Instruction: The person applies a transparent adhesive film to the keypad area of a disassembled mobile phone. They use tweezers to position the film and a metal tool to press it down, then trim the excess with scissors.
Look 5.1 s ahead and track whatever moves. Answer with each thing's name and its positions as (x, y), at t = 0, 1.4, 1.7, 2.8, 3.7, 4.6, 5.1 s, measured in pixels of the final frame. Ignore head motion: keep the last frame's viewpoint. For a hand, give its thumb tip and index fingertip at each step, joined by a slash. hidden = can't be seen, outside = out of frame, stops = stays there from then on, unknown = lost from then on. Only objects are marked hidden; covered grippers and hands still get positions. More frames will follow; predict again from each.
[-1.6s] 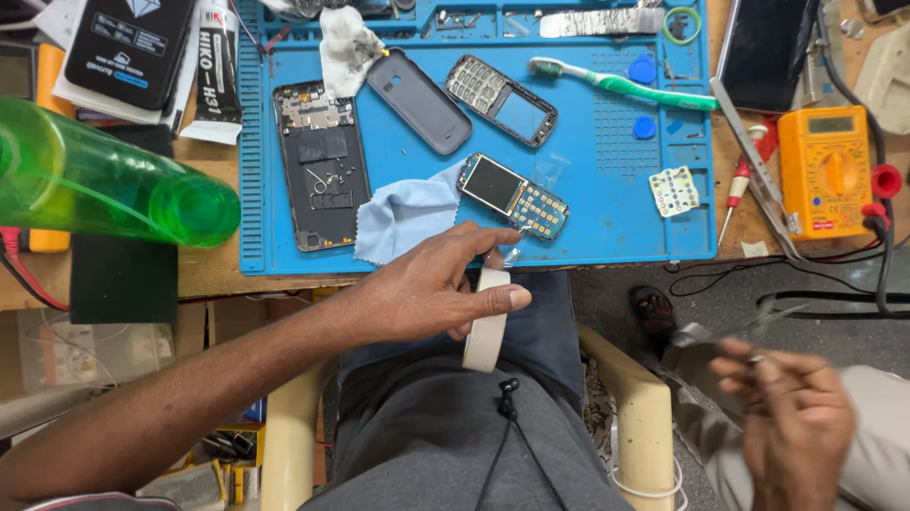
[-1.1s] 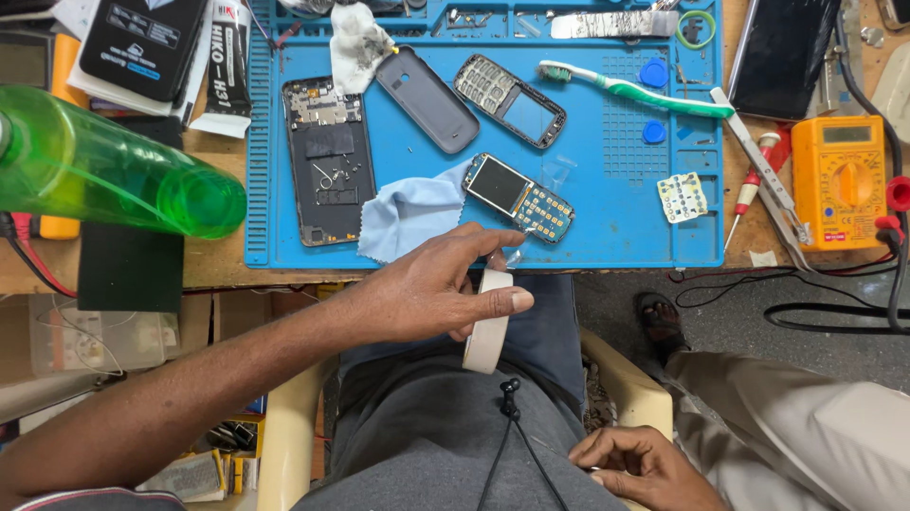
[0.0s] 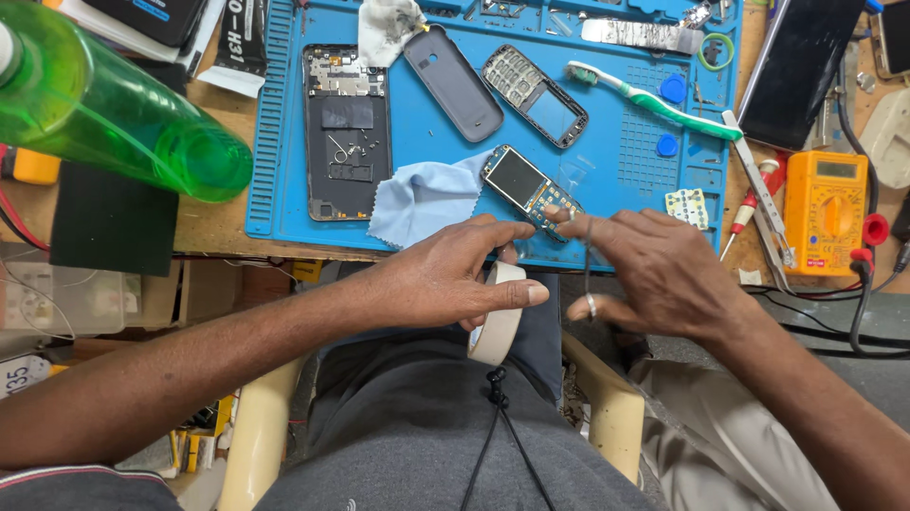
roll of clear tape: (496, 315) (496, 318) (498, 318) (500, 313) (490, 316) (489, 320) (471, 326)
small metal scissors: (589, 277) (567, 273) (568, 253) (584, 275) (554, 258) (546, 256) (553, 290)
left hand: (540, 293)/(524, 231) (535, 302)/(531, 224) (535, 302)/(525, 226) (532, 293)/(516, 231) (522, 298)/(506, 237) (520, 303)/(505, 241) (501, 344)/(498, 255)
right hand: (565, 321)/(564, 229) (556, 340)/(559, 237) (547, 316)/(559, 217) (595, 324)/(589, 303) (566, 287)/(583, 303) (561, 287)/(581, 299) (539, 338)/(533, 316)

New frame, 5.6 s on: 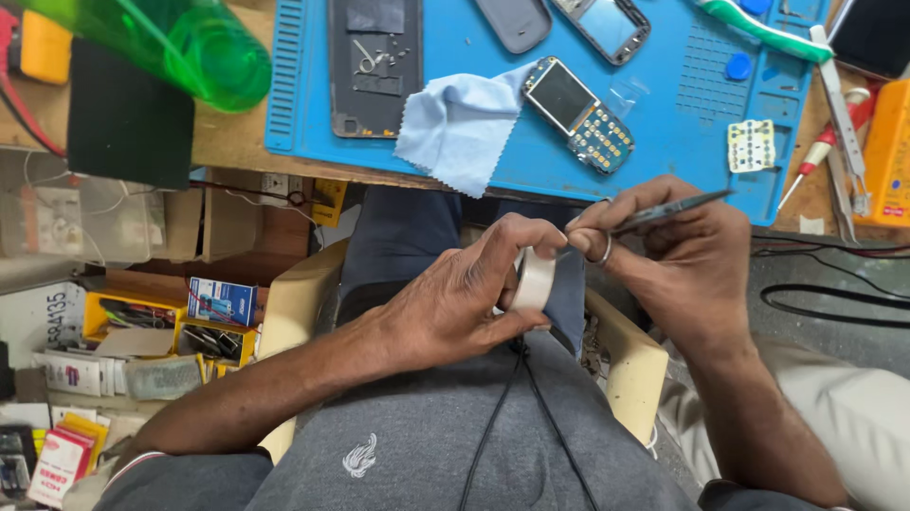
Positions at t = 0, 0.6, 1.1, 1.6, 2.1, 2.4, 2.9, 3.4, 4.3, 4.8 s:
roll of clear tape: (530, 281) (504, 244) (522, 261) (545, 37) hidden hidden hidden hidden hidden hidden
small metal scissors: (654, 216) (628, 244) (596, 192) (776, 266) (748, 192) (742, 167) (714, 159) (715, 181) (704, 162) (693, 142)
left hand: (543, 329)/(554, 233) (515, 305)/(487, 208) (524, 329)/(517, 250) (495, 127)/(536, 69) outside (638, 79)/(630, 87) (614, 146)/(632, 113) (614, 120)/(652, 79) (669, 73)/(682, 76) (677, 78)/(683, 74)
right hand: (584, 236)/(606, 220) (563, 229)/(584, 220) (544, 217)/(558, 201) (702, 267)/(732, 227) (702, 227)/(717, 187) (704, 212)/(746, 176) (688, 208)/(721, 168) (700, 223)/(721, 186) (689, 219)/(709, 174) (681, 198)/(705, 161)

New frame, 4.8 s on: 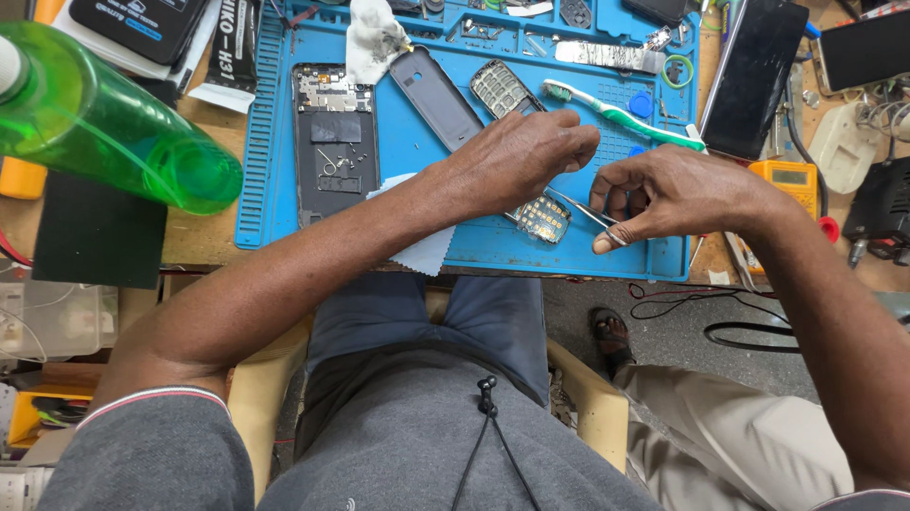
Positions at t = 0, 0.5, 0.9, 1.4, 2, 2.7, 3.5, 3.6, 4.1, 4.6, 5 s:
small metal scissors: (586, 213) (589, 208) (590, 209) (598, 212) (589, 202) (626, 134) (667, 83) stops
small scrap of clear tape: hidden hidden hidden (569, 144) hidden hidden (497, 230) (518, 237) (491, 285) (480, 327) (478, 310)
left hand: (571, 162)/(573, 159) (569, 156)/(573, 158) (571, 155)/(575, 154) (572, 117)/(568, 108) (534, 203)/(542, 197) (509, 161)/(520, 169) (479, 230)/(487, 219) (488, 237)/(499, 220) (477, 289)/(469, 265) (476, 335)/(470, 328) (477, 336)/(466, 317)
right hand: (593, 256)/(609, 223) (603, 246)/(613, 226) (597, 246)/(613, 227) (606, 244)/(601, 209) (617, 234)/(600, 219) (662, 102)/(673, 99) (566, 213)/(568, 187) (553, 245)/(563, 209) (511, 304)/(516, 294) (487, 341)/(494, 315) (491, 355)/(487, 320)

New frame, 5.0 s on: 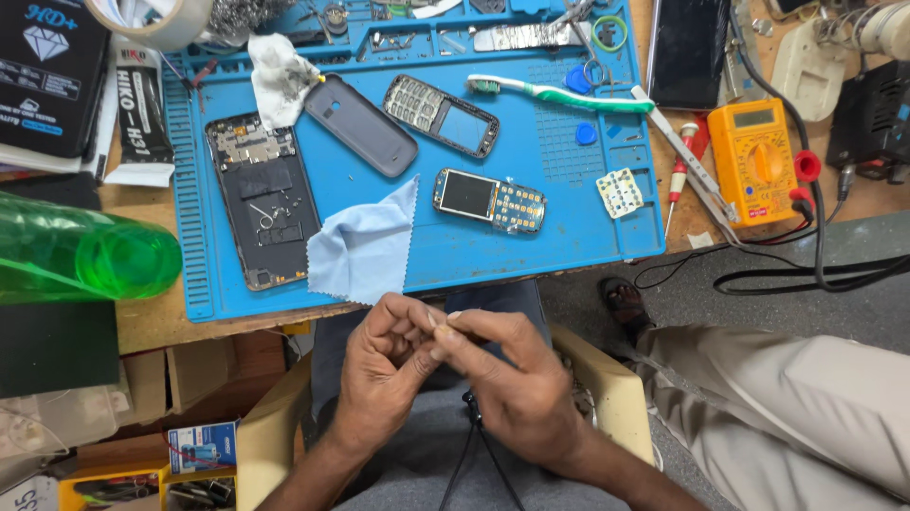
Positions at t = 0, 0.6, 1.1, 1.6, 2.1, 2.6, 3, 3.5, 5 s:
white keypad dome sheet: (620, 193) (620, 193) (620, 193) (620, 193) (627, 199) (595, 177) (577, 191) (619, 203) (619, 203)
long metal tweezers: (684, 152) (684, 152) (684, 152) (684, 152) (684, 152) (684, 152) (684, 152) (684, 152) (764, 285)
left hand: (444, 346)/(431, 329) (446, 350)/(455, 346) (327, 181)/(317, 179) (305, 91)/(280, 109) (295, 109)/(291, 111) (296, 110)/(278, 131) (294, 103)/(280, 109) (327, 59)/(307, 76) (385, 252)/(389, 210)
right hand: (461, 362)/(443, 332) (469, 366)/(466, 338) (636, 211)/(666, 171) (603, 224)/(652, 165) (632, 204)/(666, 147) (598, 199)/(607, 158) (582, 217)/(599, 182) (686, 217)/(705, 194) (704, 241)/(717, 236)

